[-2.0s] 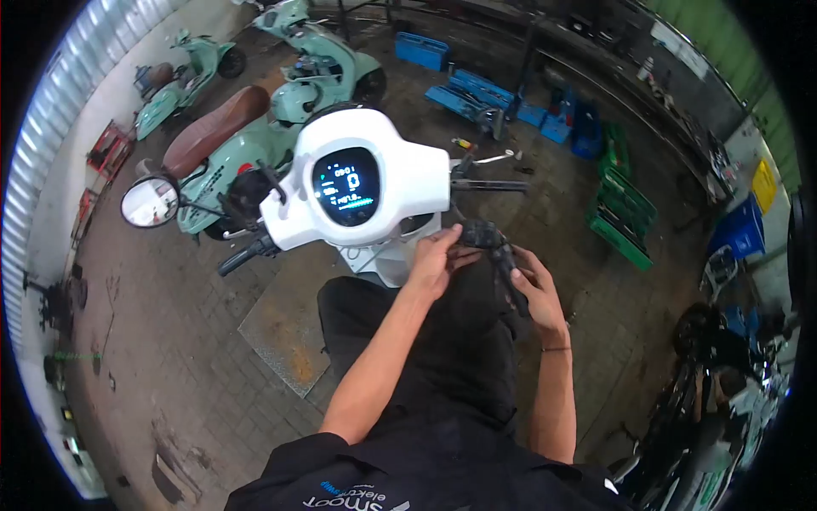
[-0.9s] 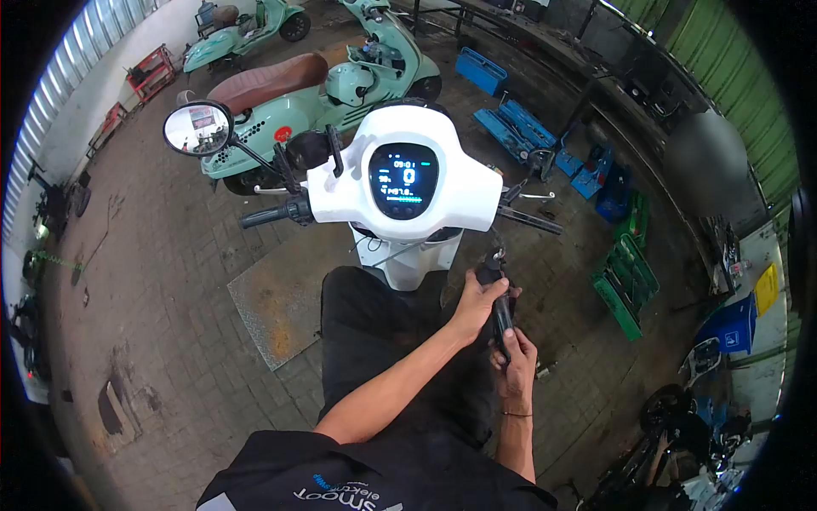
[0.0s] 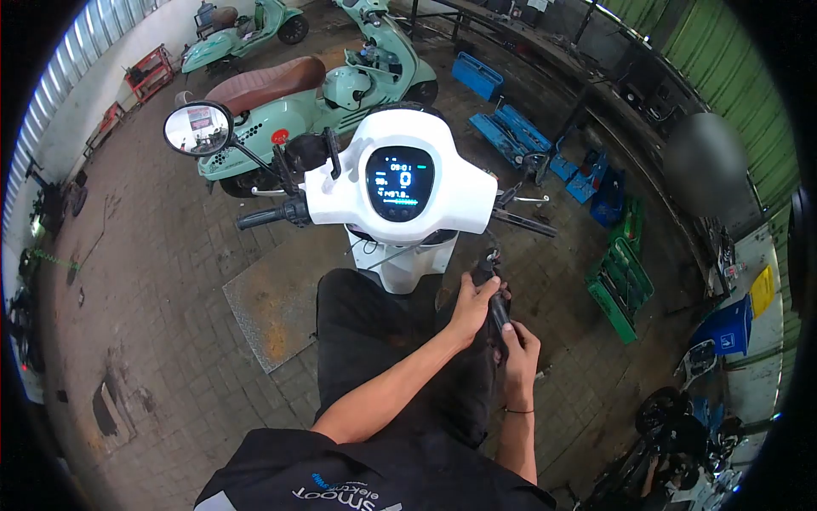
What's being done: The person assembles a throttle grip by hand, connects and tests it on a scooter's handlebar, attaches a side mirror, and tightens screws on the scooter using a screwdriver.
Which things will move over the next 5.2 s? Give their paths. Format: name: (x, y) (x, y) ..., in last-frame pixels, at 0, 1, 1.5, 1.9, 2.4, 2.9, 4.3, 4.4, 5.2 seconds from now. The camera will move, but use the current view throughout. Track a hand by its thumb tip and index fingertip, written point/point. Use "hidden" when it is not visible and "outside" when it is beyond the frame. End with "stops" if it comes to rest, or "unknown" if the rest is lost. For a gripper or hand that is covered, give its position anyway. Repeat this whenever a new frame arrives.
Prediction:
black throttle grip with switch housing: (495, 301) (496, 302) (461, 295) (454, 286) (464, 277) (467, 275) (505, 296) stops
left hand: (497, 278)/(487, 269) (480, 279)/(493, 272) (467, 259)/(478, 275) (460, 265)/(465, 267) (464, 264)/(457, 284) (464, 269)/(456, 281) (499, 271)/(514, 283) (498, 270)/(514, 282) (499, 275)/(510, 288)
right hand: (499, 327)/(501, 321) (492, 326)/(494, 312) (490, 282)/(492, 269) (477, 275)/(478, 267) (476, 274)/(478, 268) (480, 273)/(481, 269) (498, 321)/(514, 304) (498, 319)/(513, 304) (492, 322)/(493, 310)

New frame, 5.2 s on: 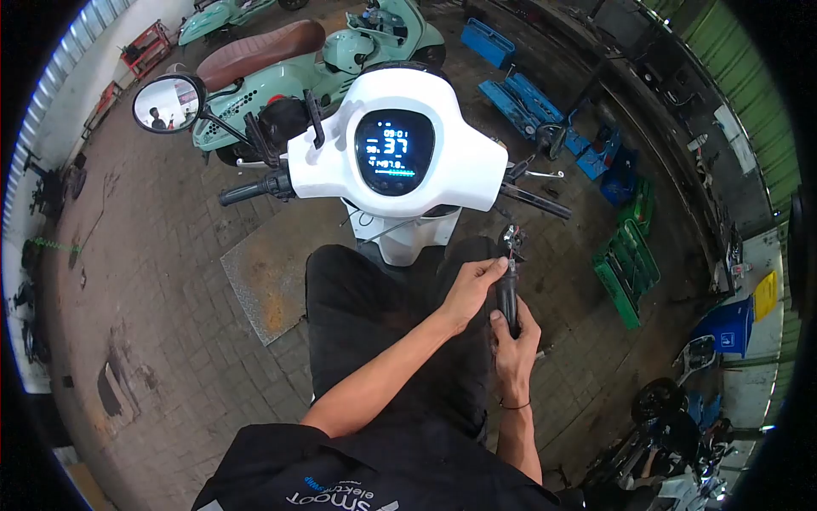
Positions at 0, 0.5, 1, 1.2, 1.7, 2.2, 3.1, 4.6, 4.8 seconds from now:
right hand: (494, 313)/(496, 298) (496, 312)/(512, 292) (504, 307)/(513, 287) (538, 305)/(522, 296) (481, 328)/(498, 316) stops

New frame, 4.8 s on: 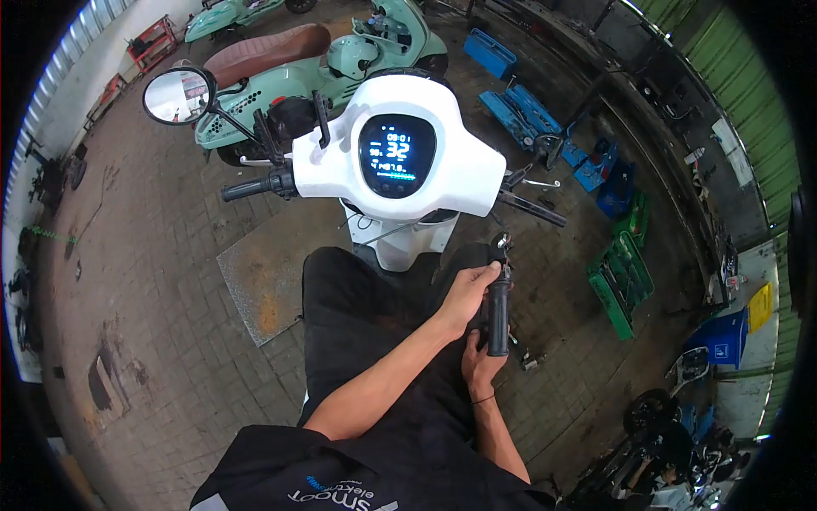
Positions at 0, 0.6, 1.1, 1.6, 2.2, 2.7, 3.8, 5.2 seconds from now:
black throttle grip with switch housing: (498, 298) (498, 297) (498, 297) (498, 297) (498, 297) (497, 297) hidden (522, 276)
right hand: (477, 330)/(492, 321) (478, 330)/(494, 321) (476, 330)/(498, 319) (476, 330)/(499, 319) (478, 330)/(495, 319) (478, 330)/(491, 323) (478, 330)/(493, 321) (534, 300)/(543, 284)

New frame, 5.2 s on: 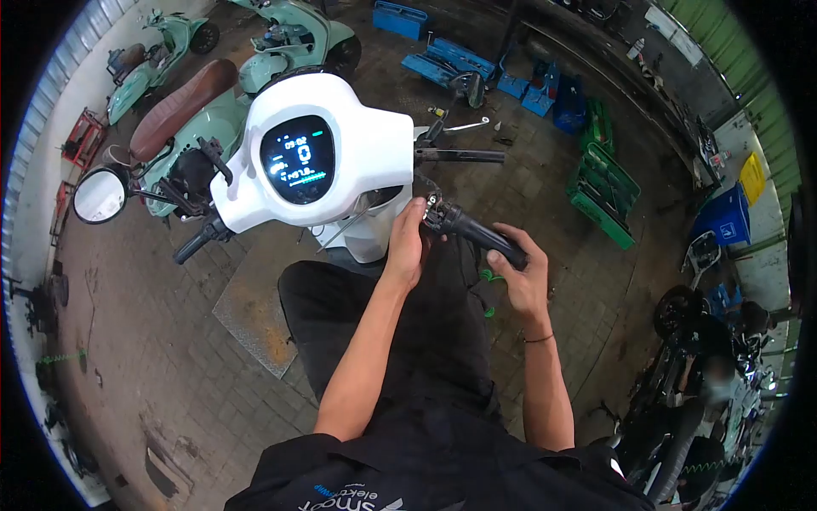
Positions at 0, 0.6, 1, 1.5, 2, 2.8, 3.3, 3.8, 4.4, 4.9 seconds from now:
black throttle grip with switch housing: (470, 230) (456, 233) (450, 231) (448, 232) (449, 233) (431, 235) (429, 242) (434, 239) stops
left hand: (422, 201)/(439, 205) (403, 195)/(430, 194) (403, 192)/(426, 188) (398, 191)/(422, 187) (442, 207)/(426, 194) (431, 216)/(421, 197) (427, 215)/(429, 208) (429, 216)/(430, 213) stops
right hand: (489, 252)/(496, 230) (471, 256)/(476, 239) (461, 259)/(467, 237) (459, 256)/(460, 231) (458, 262)/(466, 229) (441, 263)/(444, 235) (441, 262)/(433, 241) (435, 264)/(448, 229) (440, 260)/(449, 230) (441, 269)/(456, 240)

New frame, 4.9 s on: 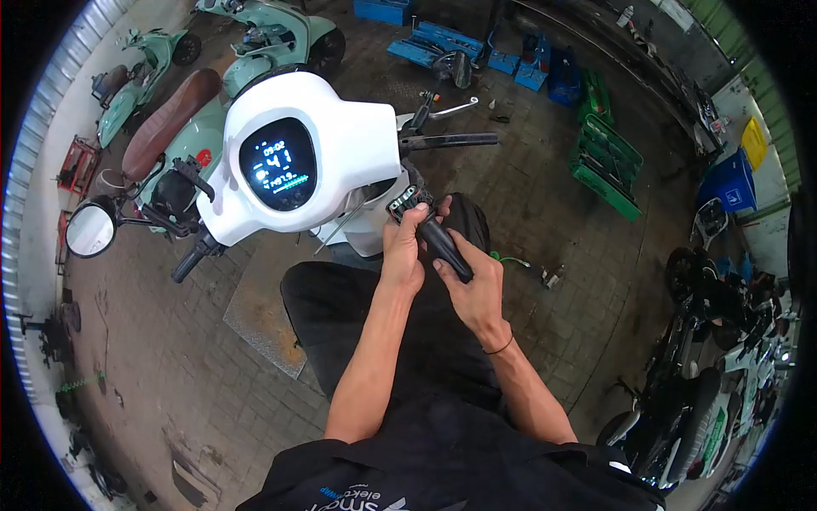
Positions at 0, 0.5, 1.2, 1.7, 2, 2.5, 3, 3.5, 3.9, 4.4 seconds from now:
right hand: (438, 263)/(453, 232) (447, 254)/(443, 240) (440, 268)/(452, 235) (448, 261)/(456, 236) (451, 265)/(440, 257) (445, 272)/(459, 244) (468, 258)/(455, 253) (449, 275)/(462, 253) stops

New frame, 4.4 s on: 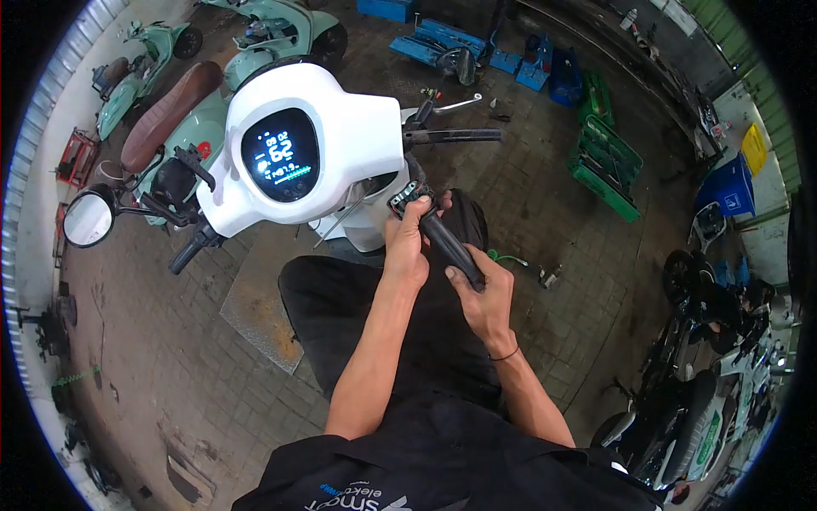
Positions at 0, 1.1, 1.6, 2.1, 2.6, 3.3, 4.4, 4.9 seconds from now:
black throttle grip with switch housing: (437, 231) (428, 212) (428, 209) (428, 208) (430, 204) (429, 208) stops
right hand: (450, 269)/(463, 248) (438, 249)/(441, 218) (443, 247)/(448, 202) (444, 234)/(450, 213) (444, 230)/(454, 219) (439, 243)/(445, 203) (435, 236)/(436, 211) (430, 251)/(435, 224)

